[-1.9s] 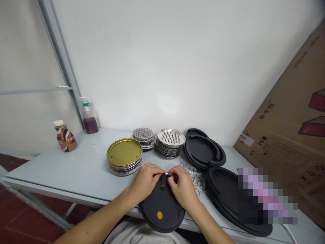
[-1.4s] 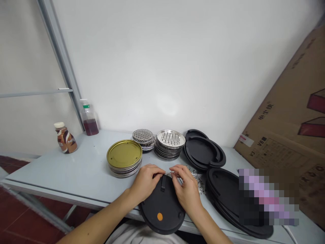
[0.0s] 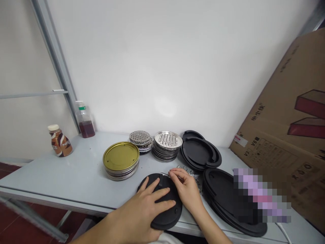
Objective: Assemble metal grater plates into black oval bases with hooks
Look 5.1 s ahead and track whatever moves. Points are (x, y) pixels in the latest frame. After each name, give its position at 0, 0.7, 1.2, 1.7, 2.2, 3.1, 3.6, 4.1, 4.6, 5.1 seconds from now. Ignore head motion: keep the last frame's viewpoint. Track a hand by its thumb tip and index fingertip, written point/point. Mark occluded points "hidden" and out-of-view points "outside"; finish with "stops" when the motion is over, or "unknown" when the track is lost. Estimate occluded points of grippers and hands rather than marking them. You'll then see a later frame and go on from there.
black base with fitted grater plate: (160, 201) (159, 185) (161, 188) (161, 187) (162, 190) (115, 138) (116, 138) stops
gold round metal tray: (121, 157) (121, 157) (121, 157) (121, 157) (121, 157) (121, 157) (121, 157) (122, 156) (121, 155) (155, 188)
left hand: (158, 231)/(178, 203) (149, 170)/(151, 162) (158, 177)/(155, 165) (160, 182)/(156, 167) (155, 180)/(159, 172) (112, 135)/(113, 136) unknown
right hand: (170, 172)/(167, 175) (180, 167)/(170, 167) (178, 169)/(172, 173) (178, 168)/(174, 181) (182, 165)/(175, 175) (158, 203)/(157, 182) (158, 203)/(156, 182) (158, 202)/(157, 183) (160, 200)/(158, 182) (165, 208)/(164, 168)

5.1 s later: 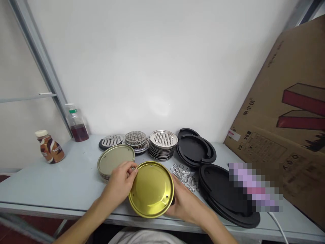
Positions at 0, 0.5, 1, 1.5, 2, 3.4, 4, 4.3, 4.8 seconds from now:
gold round metal tray: (151, 189) (157, 188) stops
left hand: (137, 169)/(139, 169) (141, 174)/(146, 170) (143, 178)/(148, 179) (153, 203)/(155, 181) (155, 208)/(157, 180) (138, 141)/(135, 138) (140, 138)/(136, 138) (142, 137)/(138, 138) (142, 143)/(138, 142)
right hand: (162, 208)/(160, 168) (171, 212)/(169, 171) (168, 218)/(168, 173) (168, 209)/(170, 171) (174, 173)/(168, 166) (160, 205)/(160, 181) (162, 218)/(163, 170) (162, 212)/(166, 167) (162, 209)/(165, 167)

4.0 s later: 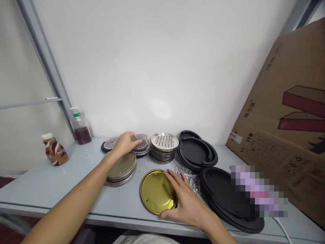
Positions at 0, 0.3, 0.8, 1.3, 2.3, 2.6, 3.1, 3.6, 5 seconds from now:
small flat perforated metal disc: (139, 139) (140, 138) (134, 145) (158, 185) (158, 191) (159, 192) (159, 193) stops
left hand: (141, 140)/(137, 141) (143, 140)/(139, 141) (142, 145)/(139, 145) (155, 200)/(156, 196) (146, 196)/(156, 202) (147, 194)/(158, 193) (153, 201)/(158, 184) (156, 227)/(160, 189) (159, 217)/(158, 187)
right hand: (163, 221)/(164, 173) (163, 215)/(166, 169) (163, 213)/(166, 169) (176, 186)/(167, 172) (171, 190)/(164, 186) (171, 189)/(165, 186) (179, 183)/(171, 178) (174, 186)/(165, 180) (165, 226)/(162, 187)

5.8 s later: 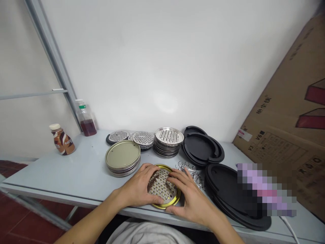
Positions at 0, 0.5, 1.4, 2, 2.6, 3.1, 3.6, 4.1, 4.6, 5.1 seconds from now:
gold round metal tray: (164, 186) (164, 187) (164, 186) (163, 187) (163, 186) (164, 185) (164, 200) (164, 202) hidden hidden
rimmed silver grater plate: (169, 136) (169, 136) (169, 136) (169, 136) (171, 134) (174, 153) (168, 174) (163, 180) (162, 182) (163, 183)
left hand: (161, 207)/(162, 170) (161, 206)/(162, 167) (163, 201)/(163, 171) (161, 211)/(163, 171) (160, 215)/(162, 172) (159, 212)/(158, 166) (157, 201)/(149, 156) (155, 202)/(150, 160) (153, 206)/(152, 163) (152, 208)/(151, 166)
right hand: (168, 213)/(166, 181) (168, 213)/(166, 179) (168, 205)/(167, 179) (176, 147)/(172, 142) (177, 146)/(174, 145) (193, 162)/(195, 162) (187, 166)/(185, 170) (176, 186)/(178, 167) (174, 202)/(176, 167) (173, 207)/(175, 170)

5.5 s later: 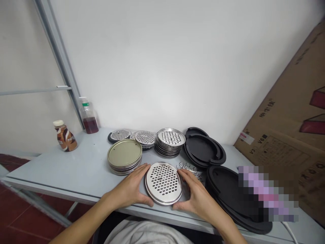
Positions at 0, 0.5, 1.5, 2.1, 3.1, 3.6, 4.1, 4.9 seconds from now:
left hand: (152, 209)/(153, 165) (155, 204)/(158, 171) (154, 208)/(157, 171) (154, 207)/(157, 171) (154, 205)/(157, 171) (153, 206)/(157, 171) (154, 206)/(157, 171) (157, 205)/(165, 176)
right hand: (174, 207)/(176, 170) (172, 203)/(174, 171) (172, 203)/(174, 171) (172, 203)/(175, 171) (172, 202)/(174, 171) (206, 153)/(210, 149) (215, 152)/(217, 147) (216, 150)/(213, 157)

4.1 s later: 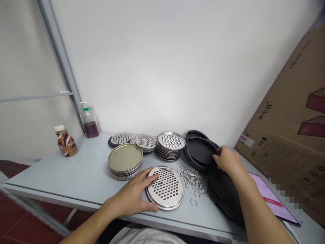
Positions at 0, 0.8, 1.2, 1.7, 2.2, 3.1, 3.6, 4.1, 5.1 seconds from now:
black oval plastic base: (203, 152) (203, 152) (204, 151) (202, 152) (203, 150) (210, 156) (205, 180) (189, 182) (183, 187)
left hand: (155, 213)/(157, 175) (158, 211)/(166, 180) (159, 211)/(168, 183) (158, 210)/(167, 184) (158, 210)/(167, 184) (159, 214)/(165, 183) (159, 206)/(162, 180) (159, 205)/(161, 179) (158, 217)/(164, 187)
right hand: (215, 155)/(217, 151) (216, 153)/(213, 160) (217, 153)/(216, 153) (215, 152)/(219, 155) (217, 155)/(213, 161) (224, 154)/(239, 148) (215, 179)/(218, 164) (195, 180)/(201, 170) (190, 186)/(190, 181)

